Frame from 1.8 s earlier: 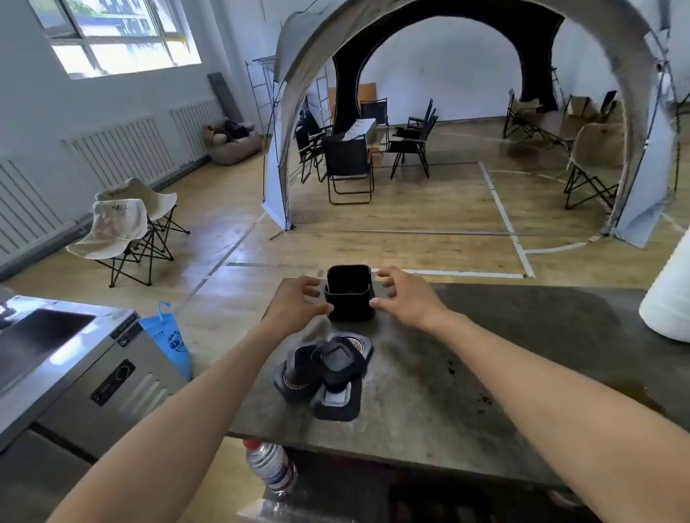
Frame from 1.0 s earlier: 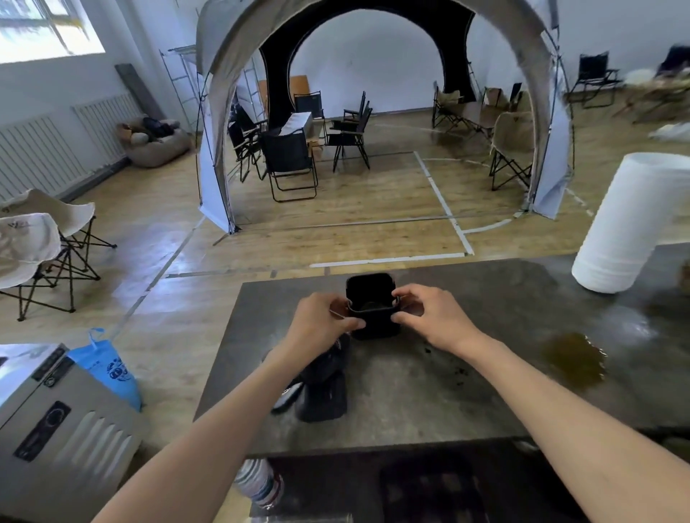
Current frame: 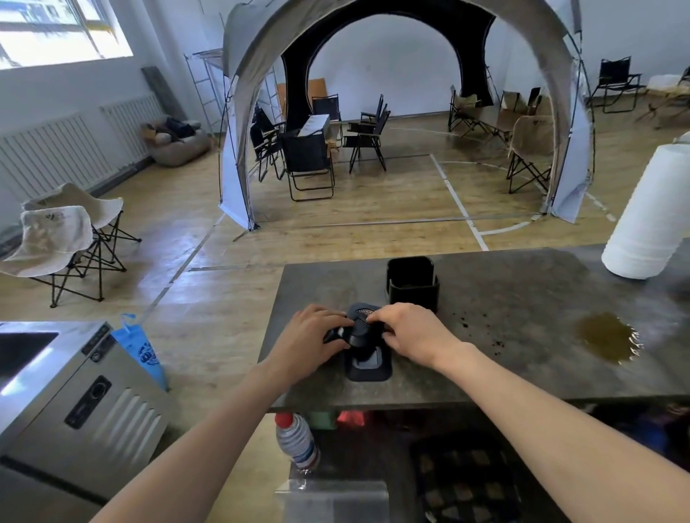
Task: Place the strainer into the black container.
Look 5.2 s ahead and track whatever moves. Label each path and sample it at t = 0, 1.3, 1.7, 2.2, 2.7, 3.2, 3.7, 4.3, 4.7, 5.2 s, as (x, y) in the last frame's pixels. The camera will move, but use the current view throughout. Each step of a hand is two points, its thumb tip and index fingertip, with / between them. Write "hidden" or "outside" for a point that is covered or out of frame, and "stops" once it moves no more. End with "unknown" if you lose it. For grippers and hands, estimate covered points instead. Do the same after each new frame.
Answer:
black square strainer with copper mesh: (360, 334) (415, 275) (414, 284) (413, 284) (413, 284) hidden hidden hidden hidden hidden
black square strainer with copper mesh: (364, 314) (364, 314) (364, 314) (364, 314) (361, 317) (386, 261) (414, 274) (412, 285) stops
black square strainer with copper mesh: (331, 338) (331, 338) (331, 338) (331, 338) (331, 338) (331, 338) (331, 338) (331, 338) (321, 335) (321, 315)
left hand: (349, 341)/(352, 319) (397, 281)/(384, 283) (399, 291)/(385, 293) (353, 308)/(345, 307) (351, 314)/(341, 316) (366, 258)/(366, 263) (399, 274)/(385, 280) (388, 280)/(376, 287) (302, 327)/(294, 332) (304, 320)/(297, 323)
right hand: (387, 330)/(365, 314) (431, 277)/(439, 276) (428, 290)/(440, 290) (429, 302)/(434, 316) (380, 323)/(384, 314) (408, 254)/(408, 248) (429, 270)/(437, 270) (432, 267)/(444, 270) (336, 302)/(350, 315) (328, 306)/(338, 310)

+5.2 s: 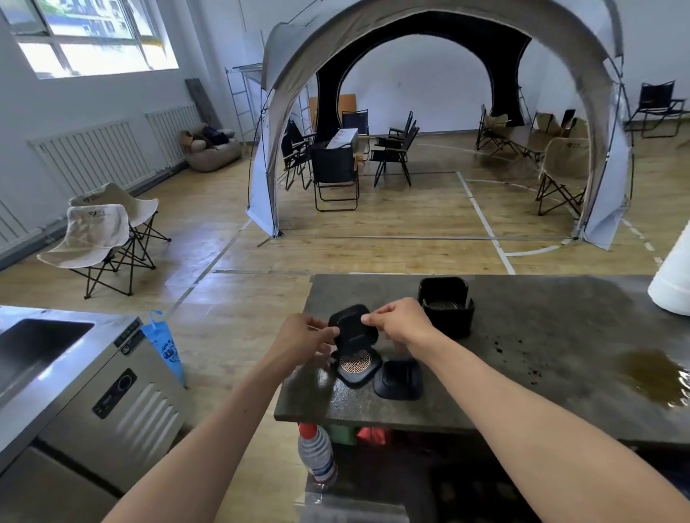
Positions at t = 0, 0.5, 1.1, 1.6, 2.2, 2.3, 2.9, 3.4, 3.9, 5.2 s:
black square strainer with copper mesh: (351, 328) (428, 274) (445, 297) (444, 305) (444, 305) (444, 305) (444, 305) hidden hidden hidden
black square strainer with copper mesh: (356, 363) (356, 363) (356, 363) (356, 363) (355, 360) (354, 361) (444, 280) (450, 300) (451, 301) hidden
black square strainer with copper mesh: (398, 378) (398, 378) (398, 378) (398, 378) (398, 378) (398, 378) (398, 378) (398, 378) (398, 378) (439, 301)
left hand: (335, 331)/(328, 334) (411, 272)/(406, 267) (432, 297)/(403, 277) (422, 302)/(393, 286) (340, 359)/(326, 368) (344, 369)/(330, 367) (424, 278)/(422, 281) (433, 300)/(409, 293) (410, 321)/(392, 314) (425, 303)/(421, 306)
right hand: (361, 320)/(370, 325) (449, 272)/(455, 269) (466, 295)/(470, 296) (466, 296)/(475, 296) (370, 345)/(374, 346) (366, 350)/(370, 347) (460, 276)/(462, 279) (463, 300)/(480, 302) (482, 285)/(481, 304) (457, 300)/(461, 306)

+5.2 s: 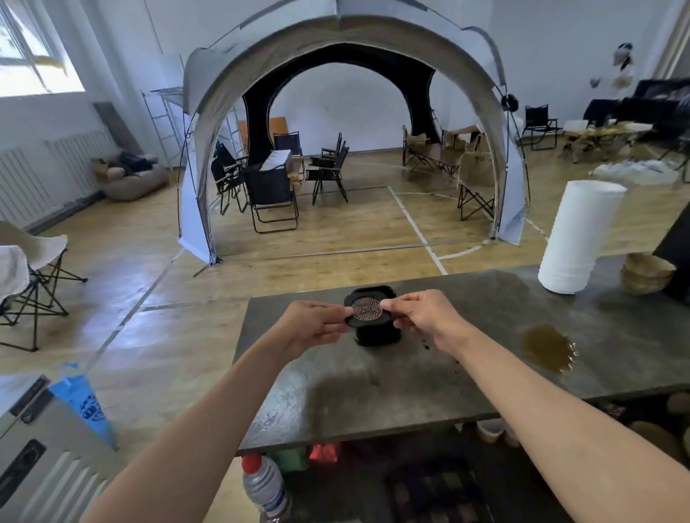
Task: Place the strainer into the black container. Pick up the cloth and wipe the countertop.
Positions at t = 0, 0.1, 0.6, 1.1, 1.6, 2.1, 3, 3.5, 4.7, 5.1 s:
black square container: (377, 324) (377, 324) (377, 324) (377, 324) (371, 313) (330, 293) stops
black square strainer with copper mesh: (367, 308) (373, 297) (379, 300) (377, 305) (372, 305) (330, 287) stops
brown and black plaid cloth: (437, 492) (437, 492) (437, 492) (437, 492) (437, 492) (437, 492) (437, 492) (437, 492) (434, 498) (495, 513)
left hand: (352, 312)/(350, 316) (358, 298)/(357, 301) (368, 303)/(355, 308) (351, 302)/(344, 294) (369, 337)/(352, 290) (323, 319)/(314, 278) (378, 356)/(363, 313) (467, 493)/(451, 471) (438, 515)/(422, 497) outside/(492, 502)
right hand: (381, 305)/(386, 310) (386, 291)/(393, 297) (391, 294)/(400, 299) (398, 293)/(399, 293) (382, 338)/(382, 289) (338, 314)/(348, 274) (386, 348)/(389, 316) (493, 470)/(481, 435) (480, 505)/(479, 500) (556, 510)/(555, 484)

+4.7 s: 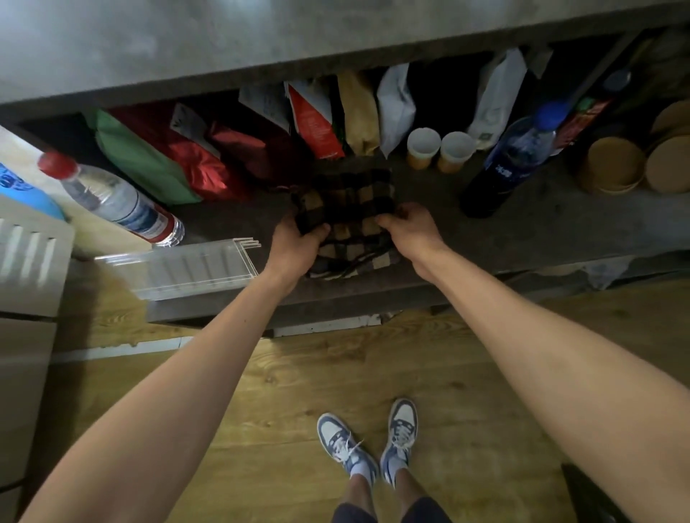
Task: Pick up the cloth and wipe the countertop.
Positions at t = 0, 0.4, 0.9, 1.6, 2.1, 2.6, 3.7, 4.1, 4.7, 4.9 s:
brown and black plaid cloth: (345, 223) (384, 213) outside outside outside outside (186, 31) (83, 53) (89, 79) (93, 89)
left hand: (328, 225)/(317, 213) (373, 187)/(345, 164) outside outside outside outside outside outside (19, 93)/outside (24, 90)/outside
right hand: (379, 215)/(382, 214) (442, 170)/(459, 154) outside outside outside outside outside outside (1, 72)/outside (62, 97)/outside

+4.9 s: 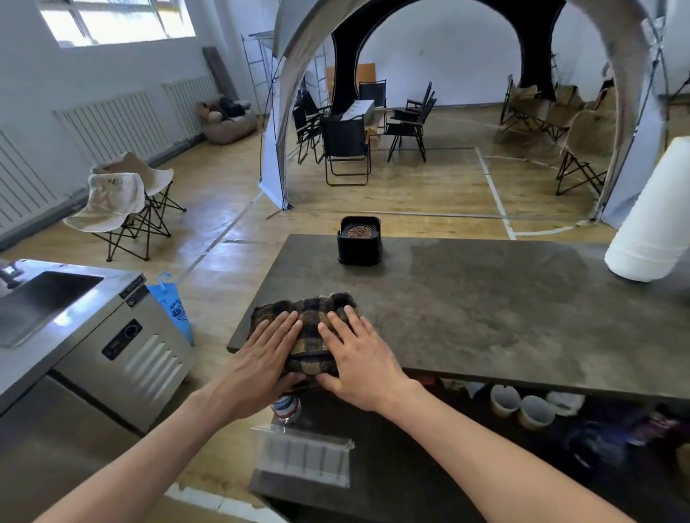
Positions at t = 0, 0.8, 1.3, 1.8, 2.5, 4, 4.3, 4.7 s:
brown and black plaid cloth: (305, 334) (585, 359) outside (638, 360) (458, 285) (457, 342) (640, 360) outside
left hand: (305, 368)/(297, 322) (616, 424)/(577, 339) outside (670, 379)/(641, 325) (455, 282)/(460, 255) (476, 367)/(446, 315) (662, 387)/(626, 327) outside
right hand: (316, 370)/(321, 316) (630, 393)/(608, 345) outside (662, 357)/(662, 324) (462, 271)/(477, 253) (465, 349)/(465, 315) (661, 371)/(651, 334) outside

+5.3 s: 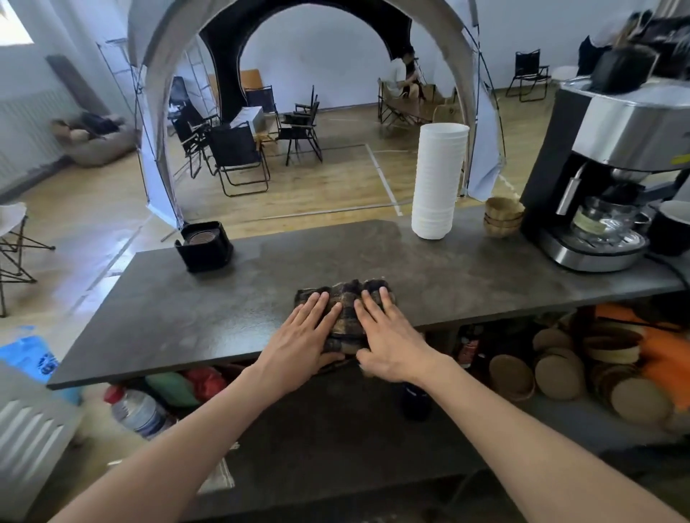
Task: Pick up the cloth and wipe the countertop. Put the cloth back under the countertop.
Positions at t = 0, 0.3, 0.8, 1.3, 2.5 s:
brown and black plaid cloth: (345, 316) (315, 333) (247, 388) (295, 446) (310, 435)
left hand: (345, 352)/(338, 299) (293, 363)/(307, 321) (221, 379)/(230, 358) (270, 455)/(272, 431) (306, 444)/(302, 414)
right hand: (360, 348)/(359, 296) (346, 351)/(327, 311) (282, 355)/(293, 337) (314, 434)/(324, 416) (315, 440)/(318, 411)

